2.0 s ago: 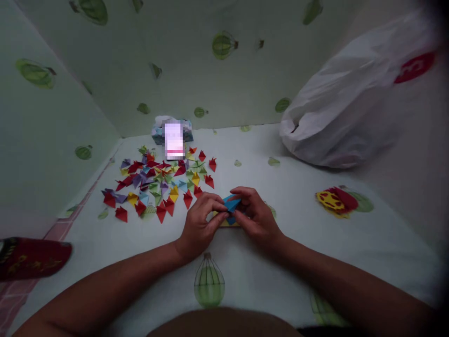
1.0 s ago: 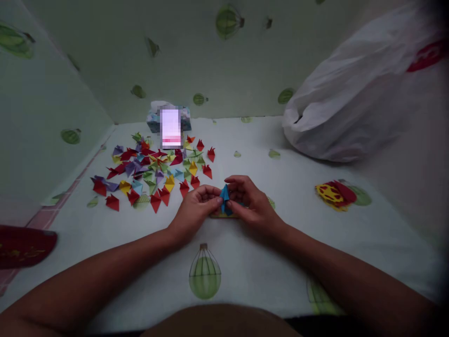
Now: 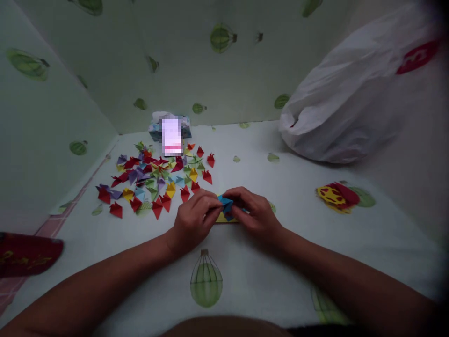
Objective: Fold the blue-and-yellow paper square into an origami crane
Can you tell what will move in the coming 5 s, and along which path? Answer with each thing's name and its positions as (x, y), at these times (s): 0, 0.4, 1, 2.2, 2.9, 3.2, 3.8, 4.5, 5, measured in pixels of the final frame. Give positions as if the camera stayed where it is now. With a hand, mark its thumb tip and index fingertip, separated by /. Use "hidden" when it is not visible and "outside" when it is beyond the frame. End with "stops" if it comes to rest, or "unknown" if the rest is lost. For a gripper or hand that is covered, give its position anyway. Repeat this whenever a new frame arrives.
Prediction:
left hand: (219, 206)/(222, 208) (217, 216)/(225, 217) (220, 210)/(223, 211) (228, 207)/(221, 206) (227, 208)/(223, 204) (231, 210)/(225, 207) (223, 208)/(222, 207) (219, 207)/(221, 212) (219, 208)/(221, 214)
right hand: (231, 206)/(224, 202) (231, 209)/(224, 205) (232, 208)/(223, 206) (235, 205)/(228, 203) (232, 206)/(225, 205) (233, 204)/(232, 208) (228, 206)/(228, 205) (227, 207)/(228, 212) (226, 206)/(227, 212)

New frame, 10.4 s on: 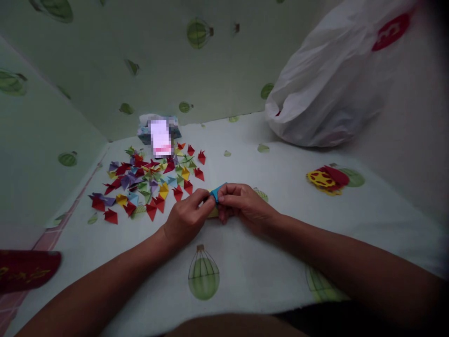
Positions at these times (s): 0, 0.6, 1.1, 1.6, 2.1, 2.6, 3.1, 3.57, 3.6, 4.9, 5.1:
blue folded origami paper: (215, 196) (215, 196) (214, 196) (214, 196) (216, 199) (215, 200) (216, 201) (215, 204) (214, 204) (215, 210) (214, 211)
left hand: (208, 201)/(214, 202) (207, 201)/(212, 201) (207, 199)/(212, 202) (205, 193)/(205, 194) (209, 194)/(207, 193) (211, 195)/(206, 194) (214, 196)/(210, 194) (214, 197)/(211, 197) (214, 197)/(210, 197) (218, 200)/(214, 204) (218, 201)/(214, 205)

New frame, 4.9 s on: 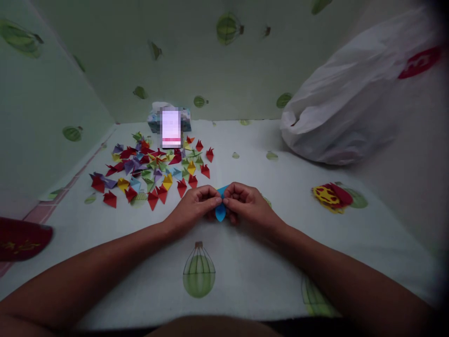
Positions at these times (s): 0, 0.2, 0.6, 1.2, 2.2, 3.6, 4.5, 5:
left hand: (226, 199)/(220, 202) (226, 200)/(219, 203) (226, 207)/(221, 208) (222, 194)/(216, 197) (223, 197)/(222, 192) (222, 203)/(221, 198) (222, 201)/(216, 199) (222, 191)/(217, 193)

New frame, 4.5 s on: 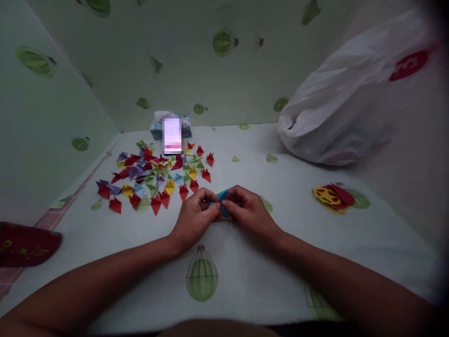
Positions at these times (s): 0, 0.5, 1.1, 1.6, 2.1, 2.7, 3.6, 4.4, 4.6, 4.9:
left hand: (223, 204)/(217, 203) (222, 195)/(217, 196) (227, 200)/(219, 202) stops

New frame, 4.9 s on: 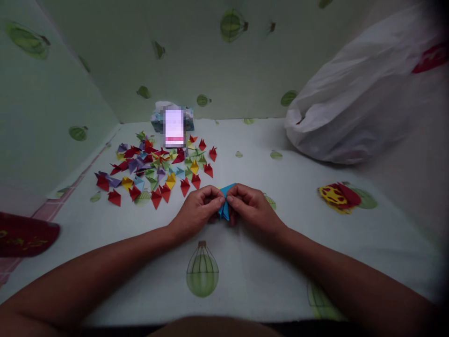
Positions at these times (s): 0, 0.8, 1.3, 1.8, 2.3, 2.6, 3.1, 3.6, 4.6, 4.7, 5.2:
blue folded origami paper: (224, 208) (226, 207) (224, 208) (222, 204) (226, 195) (227, 196) (226, 194) stops
left hand: (230, 198)/(223, 203) (231, 200)/(223, 204) (230, 202)/(222, 204) (227, 196)/(220, 199) (226, 200)/(223, 194) (225, 198)/(223, 196) (227, 197)/(219, 191) (225, 197)/(222, 197) (228, 197)/(220, 191) (228, 197)/(219, 192) (229, 198)/(218, 195)

